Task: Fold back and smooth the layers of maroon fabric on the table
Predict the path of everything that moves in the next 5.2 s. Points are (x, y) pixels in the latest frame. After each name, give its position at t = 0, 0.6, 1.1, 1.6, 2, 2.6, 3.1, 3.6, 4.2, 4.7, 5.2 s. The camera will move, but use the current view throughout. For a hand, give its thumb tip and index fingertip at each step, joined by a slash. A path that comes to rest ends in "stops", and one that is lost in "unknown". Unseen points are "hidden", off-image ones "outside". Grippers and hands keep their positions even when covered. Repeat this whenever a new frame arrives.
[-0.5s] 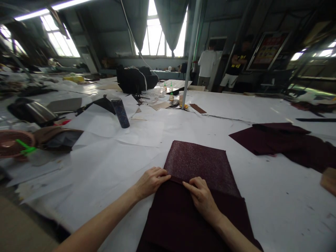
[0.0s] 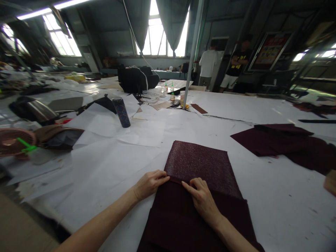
stack of maroon fabric pieces: (194, 200) (194, 201) (195, 203) (195, 204) (198, 206) (202, 208) (203, 208) (204, 207) (206, 206) (205, 204) (205, 208)
left hand: (162, 180)/(171, 179) (163, 183)/(171, 180) (159, 177)/(166, 176) (167, 190)/(175, 183) (172, 193)/(181, 182) (180, 194)/(190, 185) (191, 197)/(201, 189) (202, 200)/(214, 193) (216, 204)/(228, 198) (218, 206)/(230, 199) (196, 195)/(200, 192)
right hand: (191, 188)/(181, 182) (191, 189)/(181, 183) (191, 190)/(182, 184) (196, 190)/(188, 184) (207, 194)/(197, 188) (212, 195)/(203, 190) (223, 199)/(213, 193) (235, 204)/(225, 197) (243, 208)/(233, 200) (261, 212)/(248, 202) (241, 205)/(236, 205)

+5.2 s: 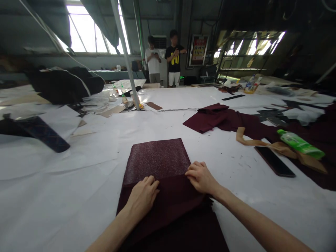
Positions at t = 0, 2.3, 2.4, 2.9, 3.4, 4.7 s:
stack of maroon fabric pieces: (165, 196) hidden hidden hidden (162, 189) (153, 192)

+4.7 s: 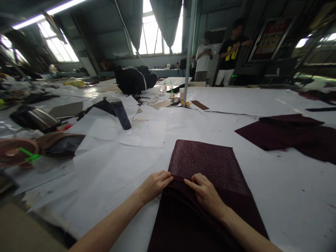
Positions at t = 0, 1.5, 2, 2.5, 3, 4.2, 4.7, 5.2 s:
stack of maroon fabric pieces: (200, 197) (203, 201) (208, 210) (210, 208) (214, 208) (213, 178) (228, 166) (213, 182)
left hand: (170, 184)/(175, 180) (170, 186)/(182, 182) (181, 188)/(191, 185) (189, 189)/(202, 187) (203, 193)/(215, 190) (215, 197)/(226, 194) unknown
right hand: (193, 185)/(184, 181) (203, 189)/(193, 183) (210, 191)/(201, 186) (223, 195)/(213, 189) (240, 200)/(228, 194) (264, 214)/(257, 206) (258, 218)/(252, 208) (245, 208)/(250, 207)

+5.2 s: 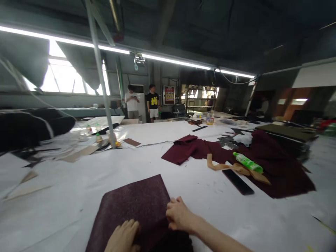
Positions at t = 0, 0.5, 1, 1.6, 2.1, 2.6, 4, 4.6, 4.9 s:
stack of maroon fabric pieces: (142, 224) outside outside outside (136, 251) (140, 240) outside outside outside
left hand: (131, 250)/(138, 232) outside outside outside/(113, 242) unknown
right hand: (169, 229)/(172, 224) (153, 212)/(153, 216) (122, 244)/(122, 245) outside unknown

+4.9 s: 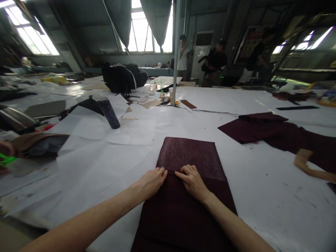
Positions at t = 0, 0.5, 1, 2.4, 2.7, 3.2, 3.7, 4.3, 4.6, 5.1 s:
stack of maroon fabric pieces: (186, 193) (188, 194) (191, 195) (195, 194) (195, 195) (194, 195) (191, 195) (188, 185) (189, 177) (186, 182)
left hand: (159, 180)/(166, 174) (166, 181)/(175, 172) (176, 182)/(184, 175) (202, 187)/(212, 180) (202, 188)/(211, 180) (190, 185)/(196, 175) (192, 231)/(191, 231) (181, 181)/(184, 173) (168, 184)/(166, 172) (164, 172)/(164, 170)
right hand: (181, 176)/(174, 173) (190, 178)/(183, 175) (200, 180)/(193, 178) (232, 189)/(224, 184) (235, 190)/(224, 181) (212, 184)/(214, 184) (206, 180)/(205, 180) (188, 179)/(186, 179) (190, 183)/(187, 184) (175, 173)/(174, 173)

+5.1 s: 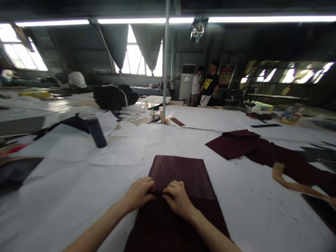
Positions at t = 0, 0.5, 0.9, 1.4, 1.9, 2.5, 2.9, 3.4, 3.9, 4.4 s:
stack of maroon fabric pieces: (177, 206) (175, 211) (174, 211) (174, 211) (178, 215) (182, 217) (186, 217) (186, 214) (186, 212) (187, 217)
left hand: (154, 196)/(154, 193) (147, 194)/(153, 194) (145, 195)/(151, 194) (143, 195)/(146, 198) (151, 203)/(159, 196) (162, 206)/(172, 195) (174, 206)/(185, 196) (187, 207)/(199, 198) (196, 209)/(208, 201) (178, 207)/(185, 201)
right hand: (166, 196)/(164, 196) (165, 195)/(157, 193) (165, 196)/(157, 193) (165, 196)/(158, 195) (171, 196)/(162, 193) (190, 198)/(183, 198) (202, 201)/(194, 199) (215, 203)/(206, 200) (224, 208)/(216, 201) (208, 206)/(206, 206)

